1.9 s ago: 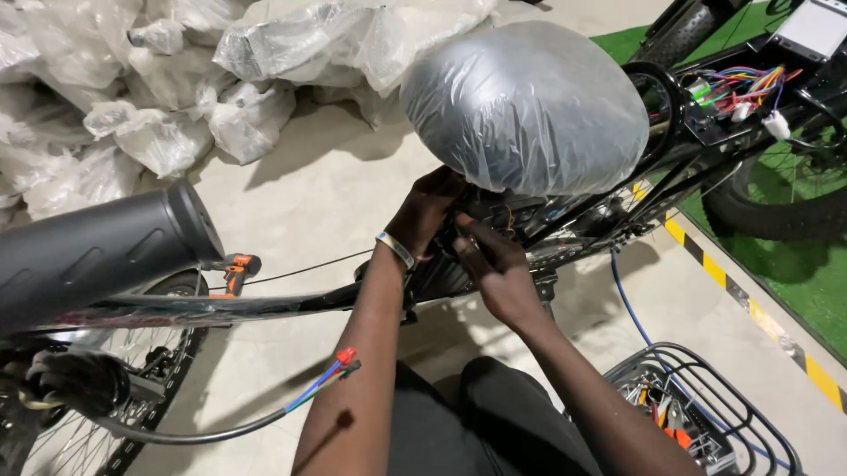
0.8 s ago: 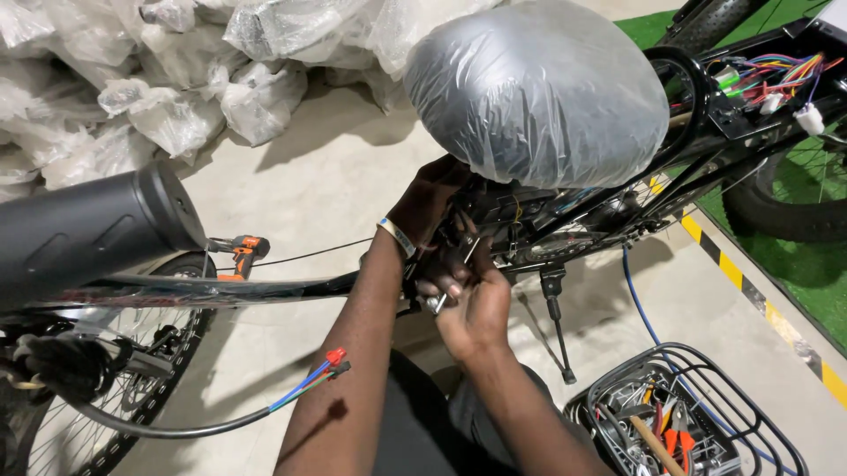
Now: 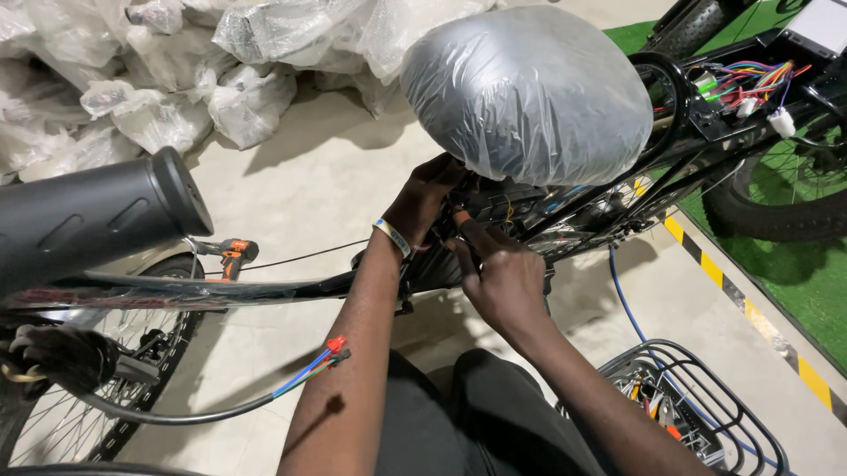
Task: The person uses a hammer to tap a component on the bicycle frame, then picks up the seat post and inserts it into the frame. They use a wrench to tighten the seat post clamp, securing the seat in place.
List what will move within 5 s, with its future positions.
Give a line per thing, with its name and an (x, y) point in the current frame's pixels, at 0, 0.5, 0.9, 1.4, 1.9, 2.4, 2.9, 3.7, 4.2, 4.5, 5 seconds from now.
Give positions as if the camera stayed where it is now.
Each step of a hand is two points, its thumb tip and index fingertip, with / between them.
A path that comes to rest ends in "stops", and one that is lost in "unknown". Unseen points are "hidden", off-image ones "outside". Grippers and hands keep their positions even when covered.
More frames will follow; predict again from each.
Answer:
small silver wrench: (474, 257) (462, 259) (453, 260) (449, 257) (467, 257) hidden hidden (462, 248) (452, 256) (462, 247) (468, 248)
left hand: (472, 183)/(488, 172) (471, 191)/(484, 177) (468, 200)/(468, 187) (460, 193)/(461, 183) (467, 192)/(472, 186) (475, 194)/(482, 174) (469, 189)/(480, 173) (466, 189)/(476, 178) (471, 202)/(472, 185) (471, 194)/(474, 178) (469, 177)/(478, 166)
right hand: (449, 242)/(458, 217) (464, 235)/(459, 223) (469, 228)/(452, 214) (480, 226)/(451, 233) (447, 252)/(457, 225) (458, 262)/(456, 228) (454, 233)/(451, 219) (460, 234)/(458, 216) (480, 231)/(454, 220) (458, 253)/(461, 228) (454, 244)/(456, 219)

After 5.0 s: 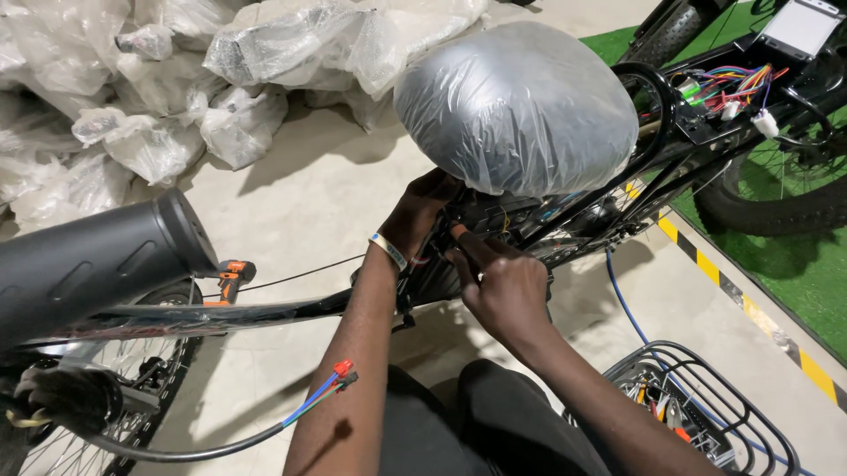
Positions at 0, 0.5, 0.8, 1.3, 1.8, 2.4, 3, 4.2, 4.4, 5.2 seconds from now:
small silver wrench: (470, 264) hidden hidden hidden hidden (448, 272) (470, 266) (475, 256) (476, 254) (460, 277)
left hand: (467, 194)/(475, 183) (462, 194)/(475, 177) (458, 197)/(469, 182) (459, 202)/(468, 190) (456, 206)/(460, 195) (456, 214)/(457, 206) (472, 226)/(470, 218) (469, 194)/(478, 177) (468, 194)/(477, 177) (467, 197)/(478, 186)
right hand: (456, 261)/(456, 236) (454, 250)/(456, 232) (449, 247)/(456, 232) (460, 243)/(457, 224) (456, 252)/(452, 230) (480, 247)/(445, 256) (450, 265)/(457, 235) (463, 260)/(455, 246) (462, 266)/(459, 232) (470, 255)/(468, 270)

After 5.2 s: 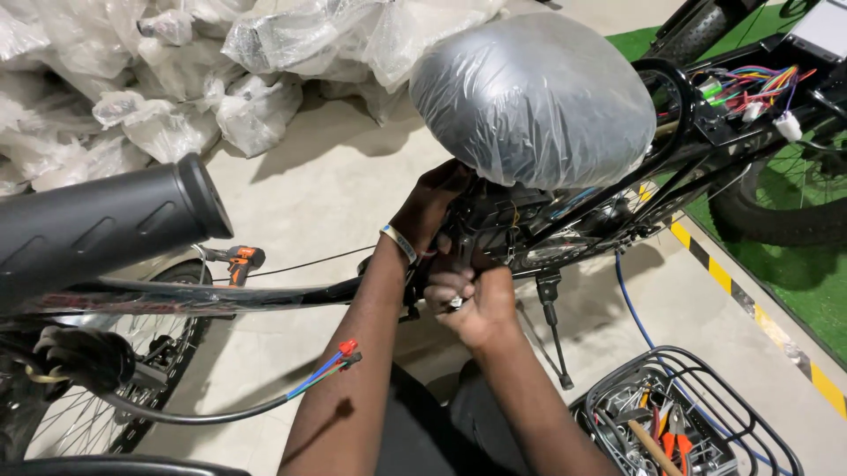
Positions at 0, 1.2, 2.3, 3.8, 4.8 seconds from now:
small silver wrench: (463, 268) (466, 266) (469, 238) (478, 246) hidden
left hand: (474, 190)/(485, 179) (475, 186)/(482, 167) (479, 184)/(484, 161) (455, 207)/(463, 217) (452, 189)/(453, 192)
right hand: (474, 247)/(471, 262) (467, 244)/(464, 249) (475, 242)/(470, 239) (469, 249)/(471, 221) (480, 244)/(453, 214)

